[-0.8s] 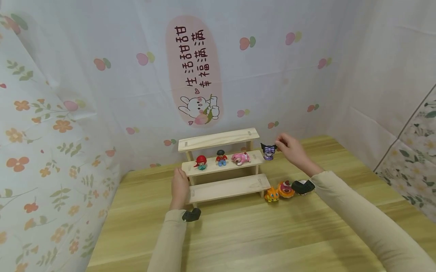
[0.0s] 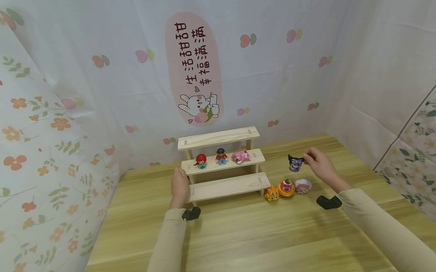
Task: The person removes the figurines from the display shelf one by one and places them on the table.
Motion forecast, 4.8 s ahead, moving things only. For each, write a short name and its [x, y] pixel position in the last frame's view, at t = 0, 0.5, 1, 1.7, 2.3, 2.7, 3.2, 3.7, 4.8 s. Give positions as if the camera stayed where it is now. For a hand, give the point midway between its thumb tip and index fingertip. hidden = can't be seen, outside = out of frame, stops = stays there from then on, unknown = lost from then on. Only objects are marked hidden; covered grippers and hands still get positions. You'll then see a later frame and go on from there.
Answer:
purple Kuromi figurine with black ears: [295, 163] [310, 170] [318, 177] [321, 184] [319, 184] stops
right hand: [307, 156] [322, 164] [332, 173] [335, 178] [332, 175] [329, 170] [313, 163] [296, 159] [255, 151]

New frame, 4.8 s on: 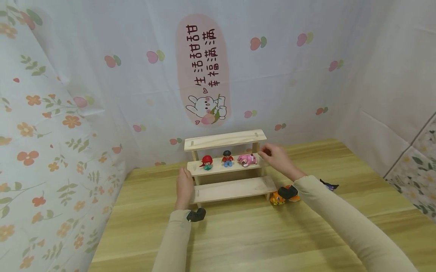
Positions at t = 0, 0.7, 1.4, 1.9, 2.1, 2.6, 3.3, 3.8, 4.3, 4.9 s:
pink bear figurine: [247, 159] [246, 160] [249, 162] [256, 170] [258, 177] [260, 197] [257, 207] stops
right hand: [262, 154] [251, 155] [257, 158] [263, 167] [265, 174] [266, 194] [265, 203] [268, 204] [269, 203] [260, 191]

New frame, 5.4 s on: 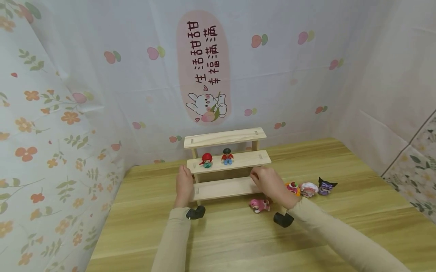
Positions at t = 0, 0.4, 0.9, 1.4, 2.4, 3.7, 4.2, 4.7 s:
boy figurine in red jacket and blue pants: [228, 156] [228, 156] [227, 156] [227, 156] [232, 165] [239, 200] stops
right hand: [253, 178] [243, 164] [231, 152] [227, 151] [231, 162] [239, 197] stops

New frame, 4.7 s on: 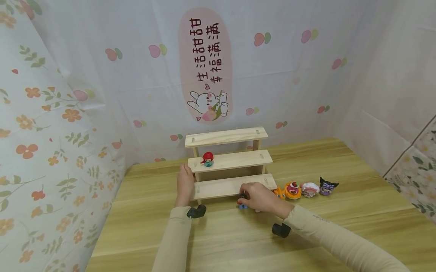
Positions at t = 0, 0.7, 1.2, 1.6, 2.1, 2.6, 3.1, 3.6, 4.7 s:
red-haired mermaid figurine: [208, 159] [208, 159] [208, 159] [208, 159] [208, 159] [208, 159] [210, 160] [215, 164] [225, 201]
right hand: [242, 199] [231, 183] [221, 167] [212, 157] [206, 156] [207, 158] [209, 160] [214, 164] [223, 201]

